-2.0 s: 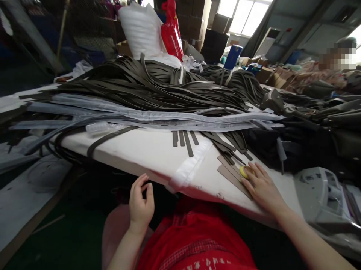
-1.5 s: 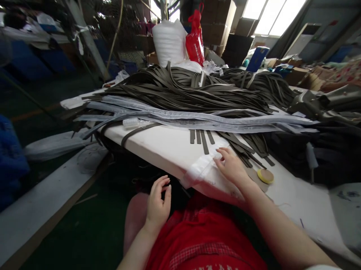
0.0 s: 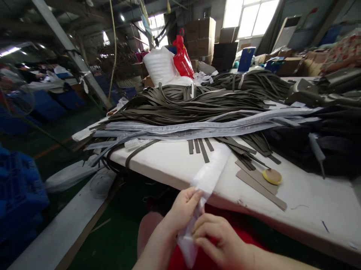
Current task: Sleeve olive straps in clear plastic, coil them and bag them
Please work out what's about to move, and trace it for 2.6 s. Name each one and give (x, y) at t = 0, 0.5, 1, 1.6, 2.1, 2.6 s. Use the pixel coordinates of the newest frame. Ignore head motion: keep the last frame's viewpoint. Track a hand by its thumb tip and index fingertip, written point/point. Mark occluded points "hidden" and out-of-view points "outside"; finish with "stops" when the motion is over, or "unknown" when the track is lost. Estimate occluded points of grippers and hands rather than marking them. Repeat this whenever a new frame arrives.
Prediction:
clear plastic sleeve: (197, 204) (199, 223) (189, 221) (192, 213) (191, 214) (197, 213)
left hand: (205, 195)/(205, 207) (152, 251)/(152, 250) (194, 206)/(197, 210) (188, 213)/(193, 213) (193, 222)/(194, 223) (198, 223)/(198, 214)
right hand: (199, 241)/(196, 247) (212, 163)/(207, 167) unknown

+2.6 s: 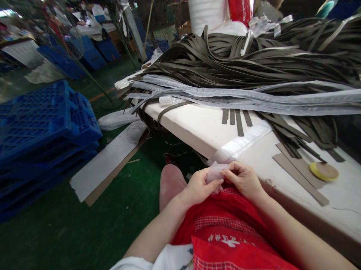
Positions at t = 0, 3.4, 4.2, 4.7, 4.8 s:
clear plastic sleeve: (216, 175) (215, 178) (226, 192) (234, 184) (232, 184)
olive strap: hidden outside (219, 114) (238, 125) (231, 130)
left hand: (223, 180)/(221, 175) (220, 180)/(226, 188) (228, 194)/(246, 209) (235, 193)/(215, 198) (230, 190)/(217, 199)
right hand: (221, 171)/(228, 177) (267, 72)/(282, 73) (209, 65)/(204, 63) (252, 84)/(241, 95) (236, 110)/(232, 121)

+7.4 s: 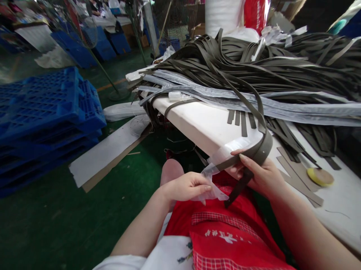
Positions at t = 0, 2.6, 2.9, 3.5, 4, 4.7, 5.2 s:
clear plastic sleeve: (213, 187) (213, 183) (214, 185) (202, 191) (221, 163) (216, 167) (218, 168)
olive strap: (264, 146) (316, 118) (273, 138) (243, 140) (242, 139) (264, 145) (255, 145)
left hand: (215, 190)/(218, 196) (223, 184)/(222, 189) (227, 172)/(229, 184) (219, 165)/(218, 157) (220, 155)/(220, 169) (216, 159)/(214, 171) (218, 157)/(217, 171)
right hand: (242, 158)/(234, 154) (350, 141)/(284, 146) (251, 144)/(229, 153) (228, 154)/(222, 153) (231, 141)/(220, 143) (300, 107)/(281, 110) (281, 116)/(264, 119)

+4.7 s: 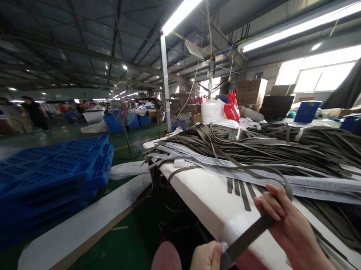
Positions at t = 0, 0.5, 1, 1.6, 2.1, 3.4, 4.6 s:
clear plastic sleeve: (224, 255) (229, 254) (226, 254) (232, 258) (242, 257) hidden hidden
olive strap: (262, 223) (257, 221) (247, 225) (251, 230) (258, 228) hidden hidden
left hand: (221, 240)/(223, 263) (223, 238)/(227, 264) (220, 242)/(224, 267) (222, 243)/(226, 265) (230, 243)/(234, 269) (269, 192)/(273, 216) (335, 164)/(322, 189)
right hand: (271, 187)/(261, 187) (262, 193)/(252, 194) (250, 196)/(243, 199) (245, 202)/(237, 207) (254, 194)/(247, 199) (275, 170)/(241, 182) outside/(276, 133)

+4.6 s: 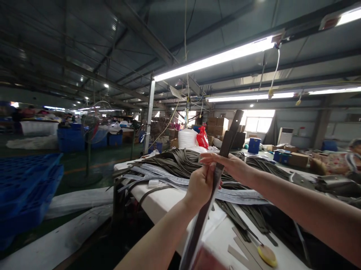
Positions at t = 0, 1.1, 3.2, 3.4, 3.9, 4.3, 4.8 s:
clear plastic sleeve: (199, 229) (198, 212) hidden (202, 184) stops
olive strap: (211, 195) (200, 204) hidden (202, 184) stops
yellow tape roll: (267, 255) (267, 255) (267, 255) (267, 255) (267, 254) (257, 244) (262, 247)
left hand: (215, 165)/(218, 178) (217, 142)/(219, 156) unknown
right hand: (212, 152)/(202, 155) (222, 116)/(223, 118) unknown

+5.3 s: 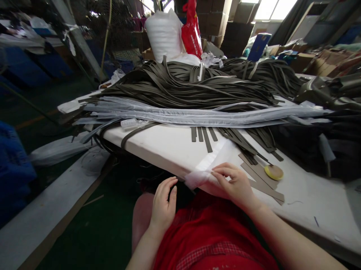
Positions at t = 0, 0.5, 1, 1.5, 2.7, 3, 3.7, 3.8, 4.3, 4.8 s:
clear plastic sleeve: (200, 175) (191, 193) (189, 206) (205, 216) (191, 196) (191, 200) (193, 202) (194, 202) (198, 199) (188, 197)
left hand: (175, 189)/(178, 183) (196, 198)/(193, 210) (179, 189)/(181, 188) (184, 240)/(186, 239) (188, 205)/(191, 210) (193, 209)/(194, 213) (202, 216)/(202, 218) (203, 214)/(201, 219) (202, 211)/(200, 218) (192, 205)/(191, 212)
right hand: (215, 172)/(212, 176) (202, 216)/(200, 227) (194, 194)/(190, 204) (218, 167)/(207, 169) (201, 197)/(198, 198) (200, 200)/(200, 202) (197, 204)/(203, 207) (196, 203)/(206, 206) (207, 171)/(203, 170) (219, 154)/(219, 157)

